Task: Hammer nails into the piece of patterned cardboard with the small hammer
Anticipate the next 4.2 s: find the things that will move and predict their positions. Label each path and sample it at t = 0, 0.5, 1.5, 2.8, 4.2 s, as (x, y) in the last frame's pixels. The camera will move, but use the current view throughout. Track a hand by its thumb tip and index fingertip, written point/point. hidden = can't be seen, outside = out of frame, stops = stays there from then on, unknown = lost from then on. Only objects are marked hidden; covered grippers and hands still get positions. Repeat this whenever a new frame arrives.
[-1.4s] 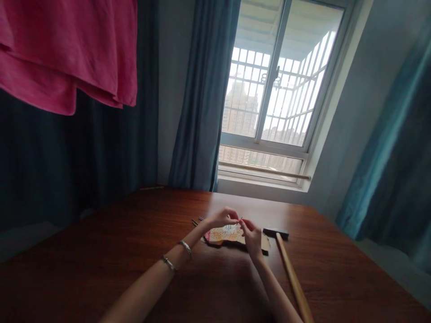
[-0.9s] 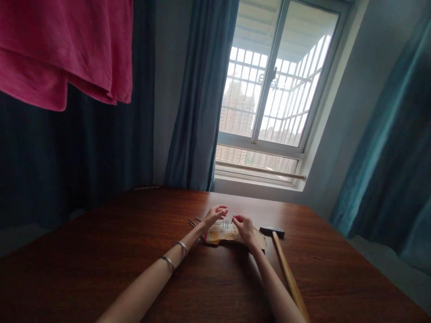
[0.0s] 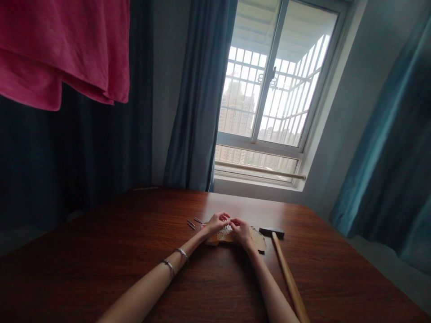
small wooden-handled hammer: (282, 261) (282, 261) (282, 259) (245, 238) (240, 238)
right hand: (230, 222)/(228, 222) (231, 225)/(227, 226) (290, 282)/(294, 285) (252, 256)/(248, 261) (246, 256)/(248, 269)

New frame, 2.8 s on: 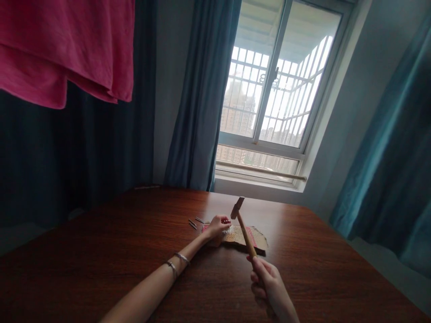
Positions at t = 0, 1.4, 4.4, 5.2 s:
small wooden-handled hammer: (247, 239) (243, 239) (298, 270) (298, 269)
left hand: (231, 224)/(230, 225) (230, 226)/(229, 226) (232, 227)/(232, 222) (218, 213)/(220, 214)
right hand: (255, 256)/(250, 262) (249, 257)/(250, 269) (306, 290)/(312, 279) (247, 229)/(243, 230)

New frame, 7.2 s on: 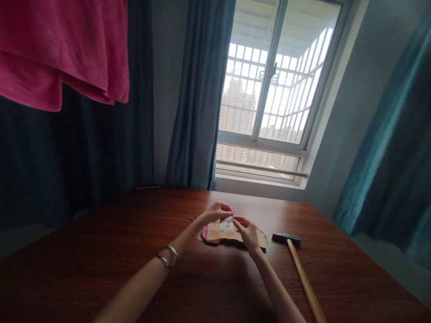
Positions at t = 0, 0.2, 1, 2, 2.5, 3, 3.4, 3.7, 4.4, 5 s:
small wooden-handled hammer: (298, 266) (298, 266) (298, 266) (298, 266) (297, 261) (296, 255) (256, 236) (249, 235) stops
right hand: (236, 220)/(233, 219) (238, 220)/(235, 219) (233, 220)/(231, 221) (247, 227)/(245, 224) unknown

